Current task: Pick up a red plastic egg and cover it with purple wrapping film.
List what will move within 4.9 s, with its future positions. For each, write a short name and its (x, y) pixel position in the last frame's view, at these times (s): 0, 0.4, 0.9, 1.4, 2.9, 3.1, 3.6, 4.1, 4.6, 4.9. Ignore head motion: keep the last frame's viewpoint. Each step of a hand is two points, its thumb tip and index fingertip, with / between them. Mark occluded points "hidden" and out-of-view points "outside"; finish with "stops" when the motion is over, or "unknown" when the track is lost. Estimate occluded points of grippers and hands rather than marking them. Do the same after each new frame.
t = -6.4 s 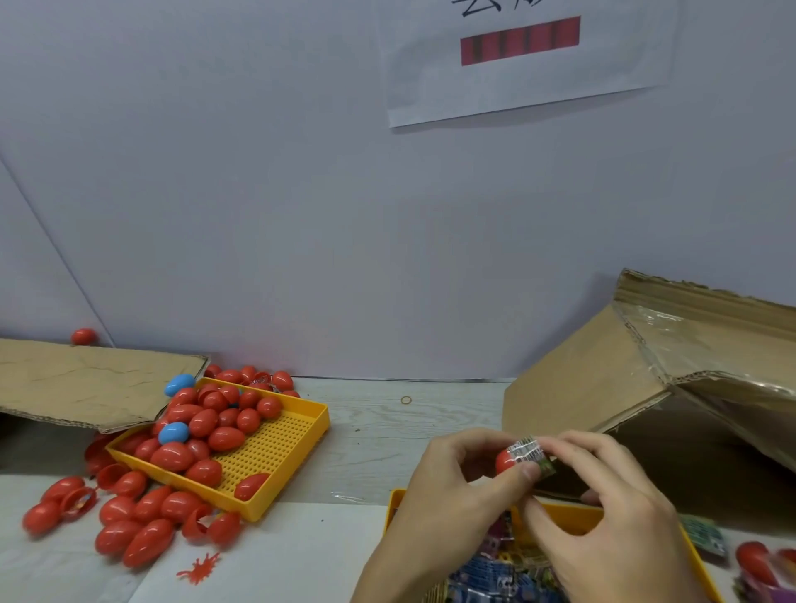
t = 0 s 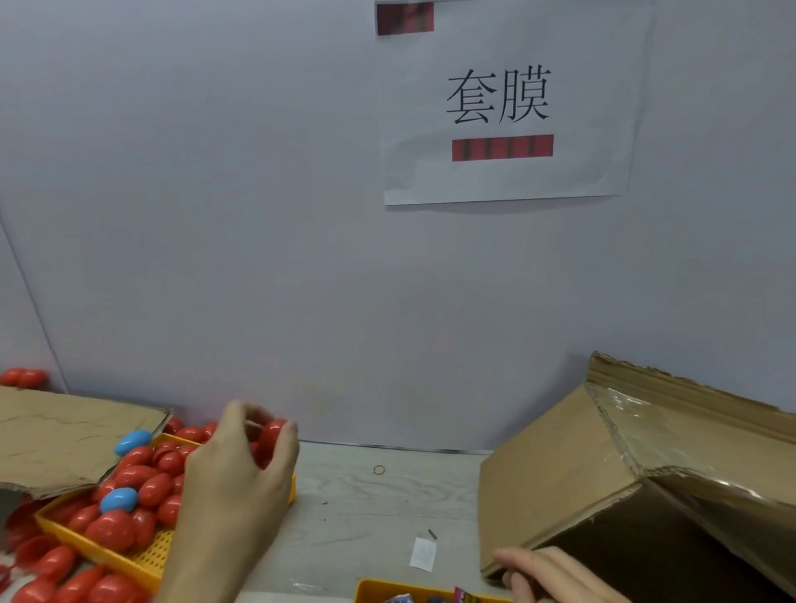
red plastic egg: (271, 439) (405, 449) (388, 535) (388, 537) (426, 572) (433, 577) (447, 594) (445, 589) (423, 569) (425, 567)
purple wrapping film: (464, 597) (464, 597) outside outside (494, 570) (498, 588) (521, 594) (498, 572) (488, 572) (487, 570)
left hand: (293, 414)/(281, 425) (447, 431)/(439, 434) (421, 504)/(415, 517) (428, 503)/(411, 533) (506, 565)/(491, 573) (515, 572)/(498, 589) outside outside/(517, 600) (483, 569)/(483, 573) (473, 564)/(480, 561)
right hand: outside (477, 569)/(470, 561) (440, 602)/(441, 531) outside/(434, 575) (497, 572)/(485, 547) (486, 572)/(478, 574) (509, 595)/outside (506, 595)/(476, 599) (495, 598)/(471, 599) (492, 568)/(484, 583)

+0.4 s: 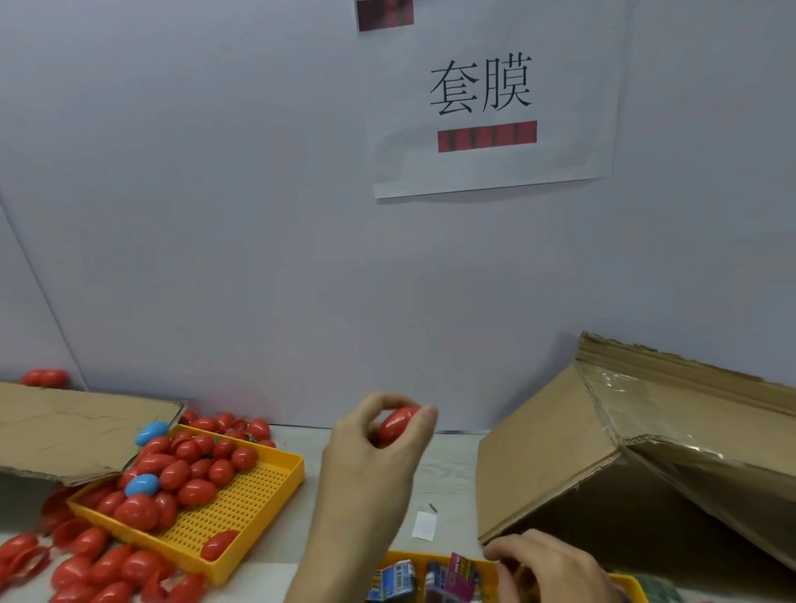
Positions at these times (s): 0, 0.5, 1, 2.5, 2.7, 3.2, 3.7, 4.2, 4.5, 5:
red plastic egg: (397, 426) (387, 506) (387, 508) (419, 535) (425, 539) (437, 553) (436, 549) (418, 533) stops
purple wrapping film: (460, 577) (457, 579) (457, 592) (482, 532) (485, 547) (504, 550) (484, 533) (476, 534) stops
left hand: (435, 409)/(428, 413) (417, 477)/(411, 490) (423, 476)/(409, 503) (490, 525)/(479, 535) (497, 531)/(485, 548) (521, 574)/(500, 566) (516, 565)/(501, 557) (472, 531)/(472, 535) (465, 528)/(470, 525) (462, 516)/(466, 517)
right hand: (467, 532)/(462, 526) (436, 564)/(437, 501) (429, 577)/(431, 540) (487, 535)/(474, 513) (475, 534)/(467, 536) (492, 551)/(500, 571) (490, 552)/(466, 558) (481, 555)/(461, 558) (480, 531)/(473, 544) (494, 536)/(469, 534)

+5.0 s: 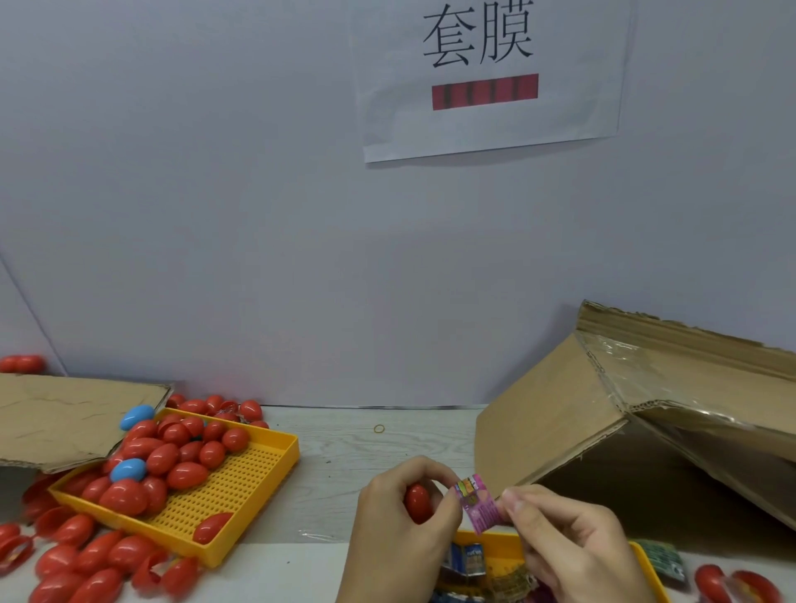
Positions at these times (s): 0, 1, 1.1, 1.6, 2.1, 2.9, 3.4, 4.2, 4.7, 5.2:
red plastic egg: (418, 502) (433, 508) (432, 509) (430, 508) (440, 505) (465, 485) (467, 485) (478, 496) stops
purple wrapping film: (478, 502) (487, 515) (488, 517) (483, 520) (511, 501) (518, 482) (504, 485) (506, 487) (500, 491) (491, 489)
left hand: (464, 489)/(469, 490) (480, 504)/(482, 495) (477, 504)/(481, 500) (478, 503)/(476, 503) (453, 523)/(460, 474) (458, 473)/(471, 469) (466, 481)/(481, 465) (480, 512)/(477, 482) (488, 518)/(471, 477) (480, 501)/(469, 476)
right hand: (500, 508)/(473, 507) (482, 518)/(486, 539) (484, 516)/(488, 534) (473, 523)/(468, 521) (505, 492)/(499, 506) (511, 480)/(509, 482) (501, 491)/(502, 496) (504, 489)/(509, 493) (496, 514)/(500, 499) (486, 531)/(485, 501)

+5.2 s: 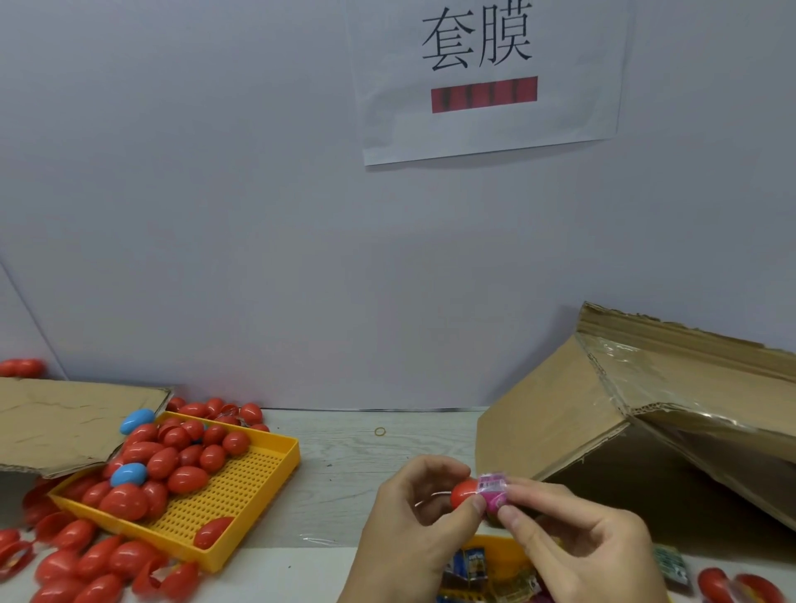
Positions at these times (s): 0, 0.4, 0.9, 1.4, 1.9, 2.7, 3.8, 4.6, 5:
red plastic egg: (475, 496) (478, 496) (482, 503) (474, 490) (496, 501) (492, 502) (496, 500) (698, 418) outside
purple wrapping film: (493, 492) (497, 494) (501, 496) (490, 483) (499, 490) (495, 499) (498, 503) (690, 421) (794, 378)
left hand: (481, 505)/(471, 480) (490, 511)/(470, 482) (516, 531)/(485, 487) (495, 505)/(483, 478) (511, 492)/(494, 492) (486, 488)/(494, 483) (491, 488)/(501, 487) unknown
right hand: (488, 535)/(487, 505) (492, 508)/(497, 474) (491, 519)/(496, 488) (483, 522)/(495, 476) (472, 558)/(487, 500) (468, 557)/(476, 486) (466, 541)/(468, 471) unknown

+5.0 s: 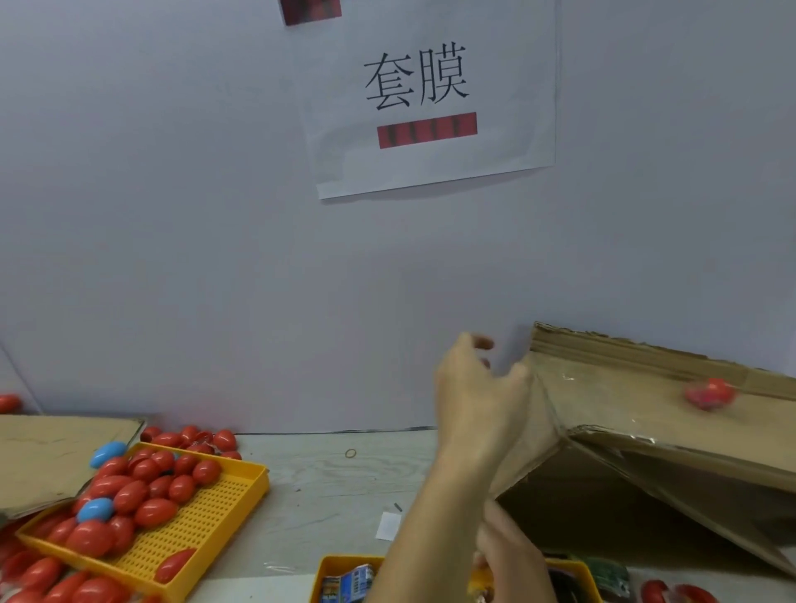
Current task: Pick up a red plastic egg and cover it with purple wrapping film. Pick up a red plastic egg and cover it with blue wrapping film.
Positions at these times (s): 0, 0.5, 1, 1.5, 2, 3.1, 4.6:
red plastic egg: hidden hidden hidden (203, 452) (350, 474) (325, 489) (361, 527)
left hand: (519, 361)/(494, 336) (196, 496)/(196, 476) (155, 526)/(159, 493) (217, 444)/(196, 443) (359, 457)/(373, 450) (340, 470)/(334, 463) (411, 500)/(402, 538)

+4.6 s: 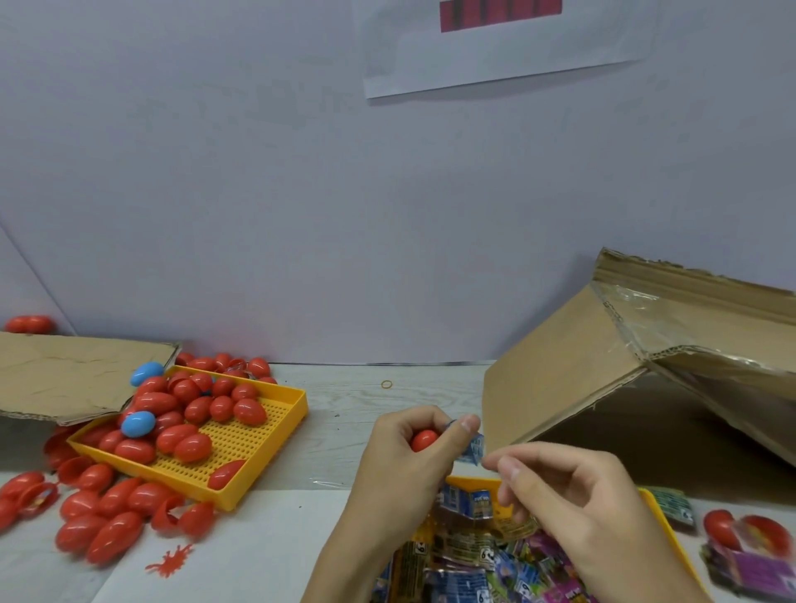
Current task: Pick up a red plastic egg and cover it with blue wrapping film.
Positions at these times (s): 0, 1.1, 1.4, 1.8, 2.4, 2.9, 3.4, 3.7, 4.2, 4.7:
red plastic egg: (425, 441) (439, 444) (440, 446) (443, 450) (442, 449) (457, 436) (466, 424) (471, 420) (481, 425) (489, 433)
blue wrapping film: (470, 445) (521, 433) (509, 442) (512, 449) (505, 457) (535, 436) stops
left hand: (483, 416)/(467, 455) (496, 416)/(497, 425) (498, 418)/(504, 424) (506, 436)/(504, 437) (494, 436)/(503, 450) (488, 438)/(478, 411) (501, 436)/(480, 404) (491, 434)/(483, 396) (494, 425)/(489, 401) (502, 458)/(491, 408)
right hand: (504, 469)/(476, 465) (536, 441)/(513, 420) (509, 447)/(504, 451) (521, 446)/(503, 433) (525, 448)/(495, 434) (534, 430)/(529, 431) stops

